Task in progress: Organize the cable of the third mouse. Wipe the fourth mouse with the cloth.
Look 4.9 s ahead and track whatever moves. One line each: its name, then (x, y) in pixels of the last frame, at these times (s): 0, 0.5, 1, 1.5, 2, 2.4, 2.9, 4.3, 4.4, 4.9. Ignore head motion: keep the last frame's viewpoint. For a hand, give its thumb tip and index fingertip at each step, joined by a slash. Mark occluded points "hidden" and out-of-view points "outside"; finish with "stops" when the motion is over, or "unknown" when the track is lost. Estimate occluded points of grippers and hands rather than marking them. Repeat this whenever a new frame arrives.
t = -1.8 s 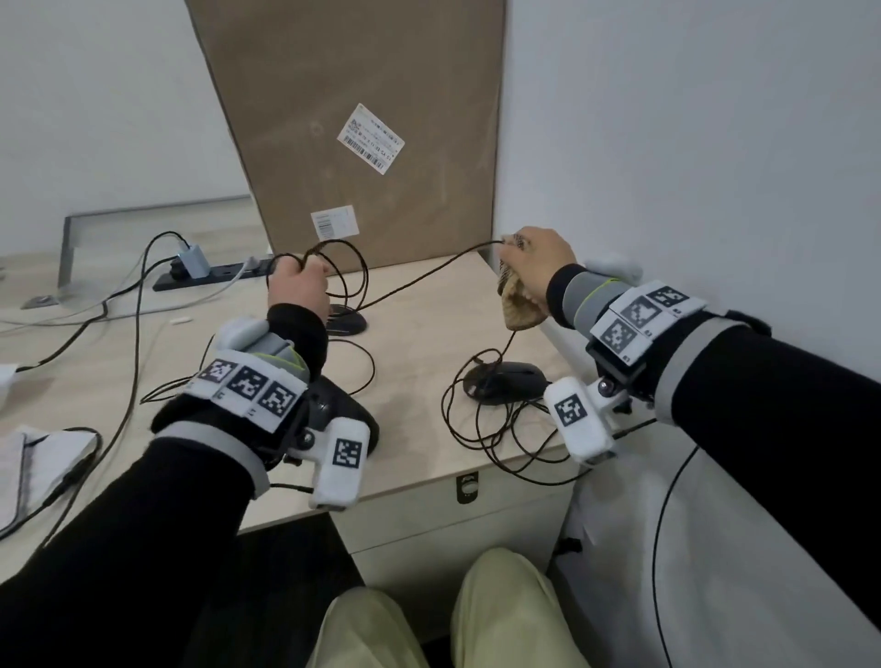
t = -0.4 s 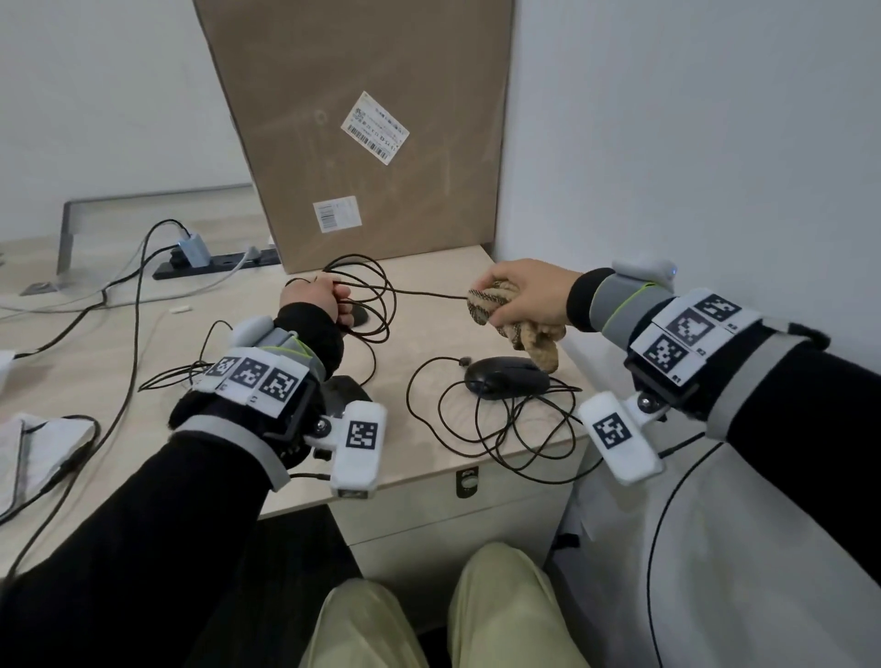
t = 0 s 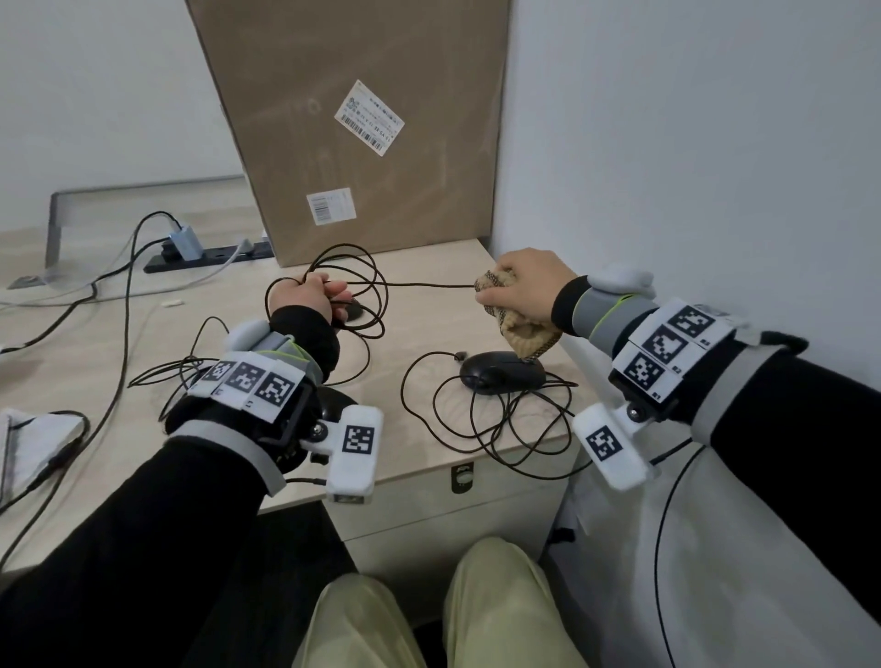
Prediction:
tan woven cloth: (518, 320) (488, 329) (466, 354) (478, 333) (522, 280) (518, 282) (456, 327) (369, 244) (365, 230) (415, 218)
black wired mouse with USB cable: (335, 404) (356, 414) (365, 421) (367, 406) (362, 412) (374, 392) (386, 390) stops
dark gray wireless mouse: (351, 310) (351, 310) (351, 310) (351, 310) (351, 310) (351, 310) (351, 310) (324, 263) (316, 240) (350, 222)
left hand: (311, 287)/(326, 277) (387, 284)/(389, 295) (403, 290)/(405, 302) (404, 273)/(405, 281) (425, 201)/(431, 209) (430, 257)/(444, 259) (426, 328)/(421, 331) (339, 283)/(327, 267) (338, 252)/(320, 240) (366, 186)/(380, 229)
right hand: (475, 294)/(494, 285) (458, 305)/(454, 303) (415, 321)/(421, 326) (412, 291)/(462, 291) (494, 216)/(511, 243) (495, 229)/(517, 242) (409, 304)/(412, 283) (342, 209)/(342, 204) (344, 191)/(340, 185) (405, 175)/(390, 139)

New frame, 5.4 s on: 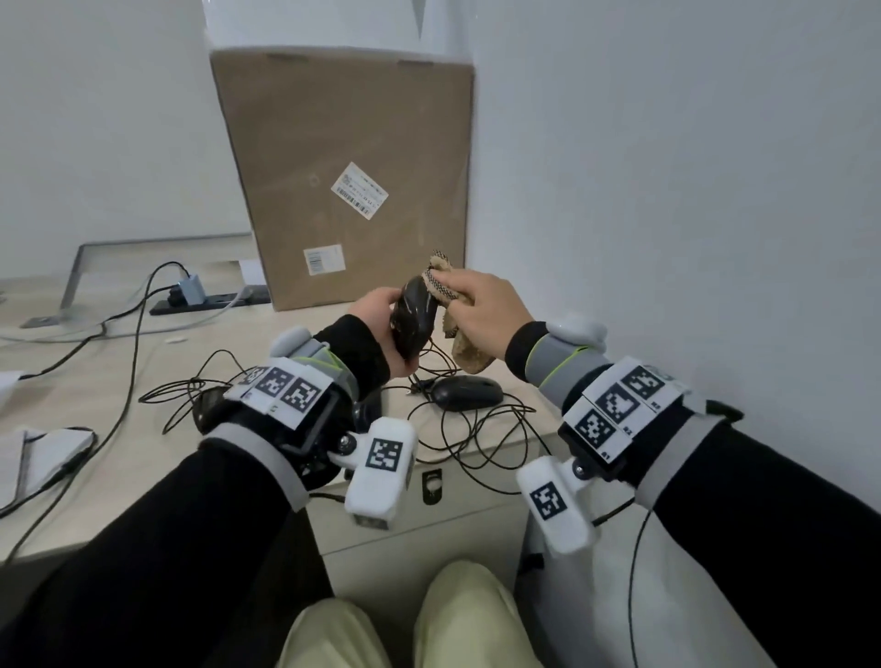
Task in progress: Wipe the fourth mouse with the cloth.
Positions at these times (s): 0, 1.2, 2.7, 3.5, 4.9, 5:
tan woven cloth: (457, 320) (458, 359) (441, 377) (415, 377) (423, 378) (427, 364)
dark gray wireless mouse: (413, 315) (441, 369) (411, 383) (395, 383) (405, 386) (414, 393)
left hand: (408, 293)/(425, 310) (429, 339)/(452, 347) (393, 357)/(422, 368) (390, 360)/(418, 365) (393, 362)/(420, 366) (397, 367)/(423, 371)
right hand: (455, 306)/(429, 278) (488, 402)/(445, 372) (463, 405)/(423, 353) (445, 435)/(408, 399) (458, 427)/(410, 396) (456, 409)/(413, 362)

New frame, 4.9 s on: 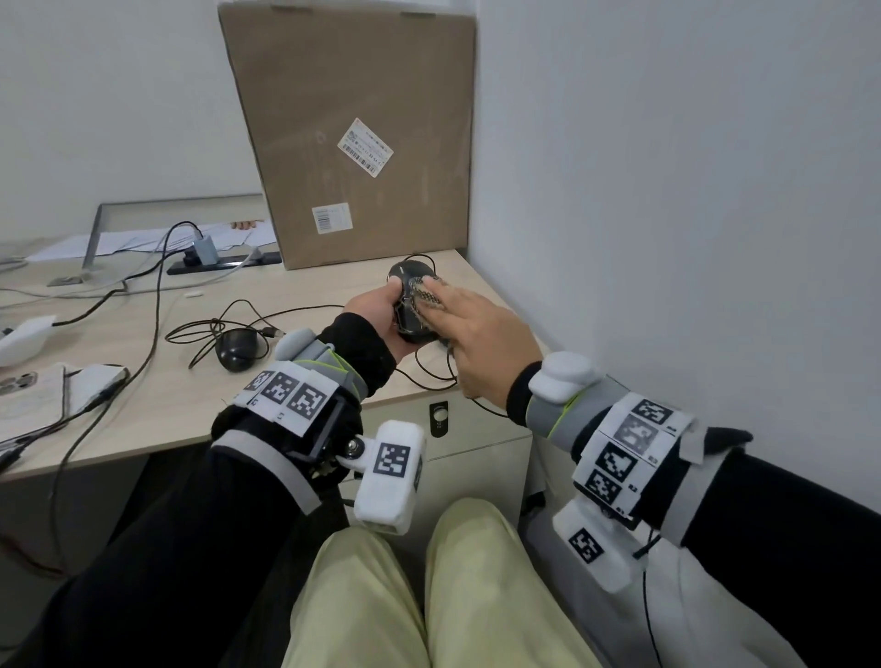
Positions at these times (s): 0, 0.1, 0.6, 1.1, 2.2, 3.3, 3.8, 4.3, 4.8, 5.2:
tan woven cloth: (428, 296) (432, 284) (434, 283) (436, 288) (483, 356) (446, 298) (474, 352) (445, 300) (469, 350) (413, 308)
dark gray wireless mouse: (412, 300) (419, 307) (419, 310) (415, 309) (434, 335) (421, 296) (433, 309) (428, 304) (435, 303) (410, 277)
left hand: (400, 281)/(425, 290) (404, 286)/(428, 294) (401, 289)/(422, 297) (398, 288)/(417, 298) (427, 305)/(442, 306) (412, 290)/(433, 291) (426, 301)/(441, 305) (414, 283)/(438, 293) (420, 287)/(442, 301) (393, 269)/(427, 288)
right hand: (460, 339)/(417, 314) (458, 325)/(419, 282) (463, 318)/(425, 272) (467, 319)/(426, 275) (467, 299)/(432, 280) (469, 332)/(430, 283) (473, 307)/(437, 268) (467, 342)/(436, 297) (472, 316)/(440, 270) (449, 356)/(411, 332)

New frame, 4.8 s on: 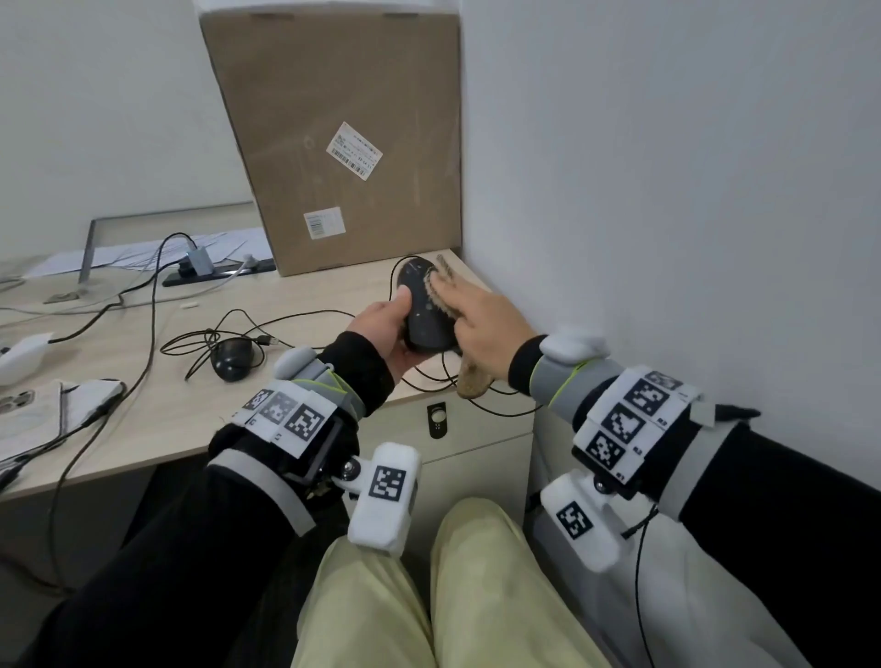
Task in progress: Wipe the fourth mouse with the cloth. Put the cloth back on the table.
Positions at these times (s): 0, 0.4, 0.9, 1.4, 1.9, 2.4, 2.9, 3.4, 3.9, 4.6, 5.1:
tan woven cloth: (461, 351) (403, 312) (403, 295) (421, 271) (409, 307) (472, 330) (413, 300) (432, 313) (363, 255) (331, 256) (318, 236)
dark gray wireless mouse: (425, 306) (399, 280) (414, 276) (427, 327) (404, 272) (434, 310) (394, 280) (384, 283) (316, 246) (312, 326) (312, 326)
left hand: (409, 290)/(432, 303) (381, 273)/(416, 291) (392, 275)/(435, 277) (416, 281)/(446, 279) (394, 260)/(416, 279) (421, 301)/(427, 292) (389, 283)/(405, 289) (375, 270)/(383, 278) (305, 229)/(303, 240) (301, 280)/(298, 295) (291, 232)/(288, 237)
right hand: (463, 317)/(429, 272) (440, 358)/(402, 335) (437, 347)/(396, 314) (455, 318)/(409, 277) (440, 357)/(399, 315) (471, 292)/(441, 257) (439, 339)/(406, 310) (435, 281)/(413, 255) (354, 218)/(346, 218) (315, 228)/(314, 226) (343, 208)/(331, 198)

